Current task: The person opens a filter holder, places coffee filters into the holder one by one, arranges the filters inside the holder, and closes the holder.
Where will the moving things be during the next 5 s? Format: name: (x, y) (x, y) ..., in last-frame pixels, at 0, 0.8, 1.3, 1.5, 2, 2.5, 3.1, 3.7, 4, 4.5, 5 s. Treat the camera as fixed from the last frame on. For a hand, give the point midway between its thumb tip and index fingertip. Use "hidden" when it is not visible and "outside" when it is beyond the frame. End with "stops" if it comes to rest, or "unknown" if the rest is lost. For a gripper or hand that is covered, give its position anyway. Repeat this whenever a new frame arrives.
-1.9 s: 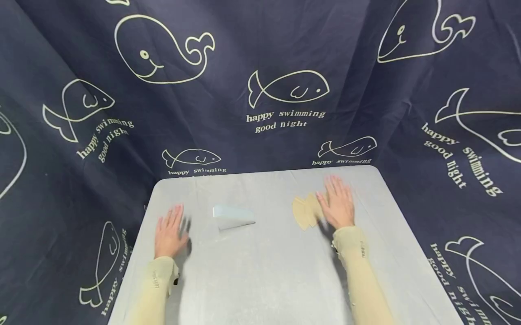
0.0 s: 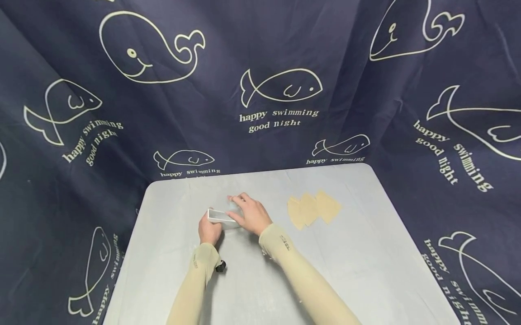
brown paper coffee filter: (328, 207) (328, 207) (328, 207) (328, 207) (328, 207) (328, 207) (328, 207) (328, 205) (329, 202) (327, 203) (317, 192)
left hand: (220, 215) (220, 218) (219, 218) (219, 217) (220, 221) (219, 214) (241, 208) (261, 217) (264, 220) (260, 217) (248, 210)
right hand: (232, 206) (267, 201) (274, 203) (274, 202) (274, 198) (294, 190) (338, 183) (340, 202) (339, 204) (342, 203) (334, 190)

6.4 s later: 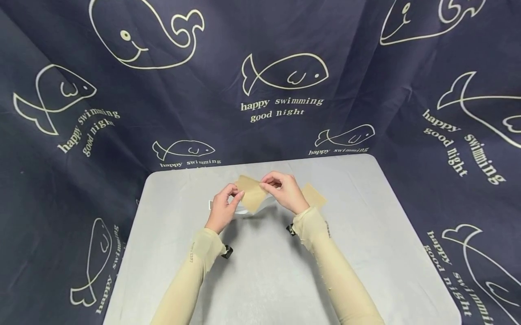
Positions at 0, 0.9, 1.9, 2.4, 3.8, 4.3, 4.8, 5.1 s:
right hand: (265, 184) (269, 194) (268, 200) stops

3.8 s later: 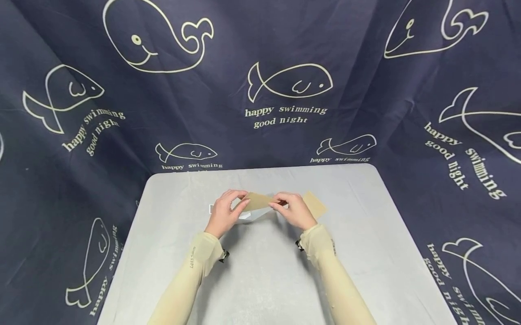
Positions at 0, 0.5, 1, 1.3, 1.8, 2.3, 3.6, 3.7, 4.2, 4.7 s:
brown paper coffee filter: (259, 201) (256, 205) (256, 203) (257, 204) (257, 206) (257, 201) (256, 203) (256, 203) (255, 201) (249, 199)
left hand: (254, 199) (254, 200) (252, 198) (254, 198) (256, 200) (253, 198) (254, 200) (253, 200) (250, 198) (215, 205)
right hand: (274, 206) (272, 206) (271, 207) (272, 206) (269, 204) (270, 207) (271, 206) (271, 206) (268, 202) (261, 198)

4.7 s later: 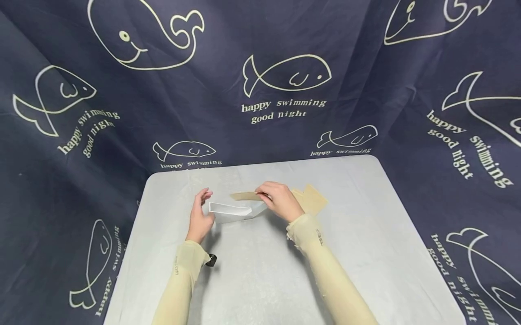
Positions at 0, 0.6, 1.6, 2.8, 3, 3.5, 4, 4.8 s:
brown paper coffee filter: (247, 196) (230, 201) (226, 208) (234, 205) stops
left hand: (214, 203) (223, 208) (224, 209) (225, 208) (228, 203) (230, 203) (224, 205) (229, 207)
right hand: (260, 195) (244, 201) (241, 215) (276, 183) (304, 178) (325, 188) (326, 198) (327, 202)

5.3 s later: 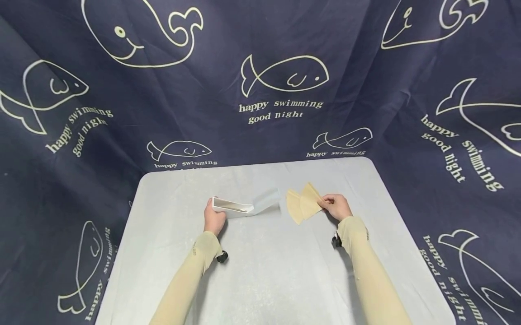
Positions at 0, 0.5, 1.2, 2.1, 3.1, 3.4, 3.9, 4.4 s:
brown paper coffee filter: (311, 199) (305, 188) (296, 179) (256, 187) (257, 196) (258, 195) (256, 195) (260, 198)
left hand: (225, 207) (225, 207) (219, 204) (253, 192) (249, 186) (250, 188) stops
right hand: (324, 203) (319, 190) (311, 180) (275, 187) (273, 196) (275, 194) (270, 198) (275, 199)

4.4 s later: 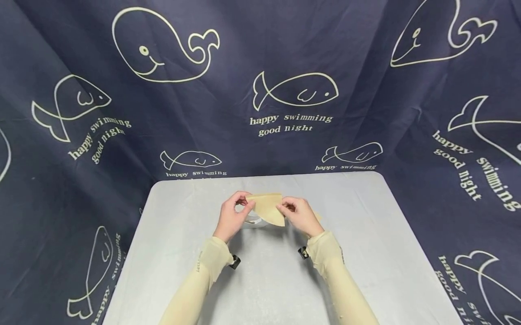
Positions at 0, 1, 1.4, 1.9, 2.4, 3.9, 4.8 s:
left hand: (259, 200) (259, 202) (265, 202) (263, 199) (266, 198) (270, 202) (268, 203)

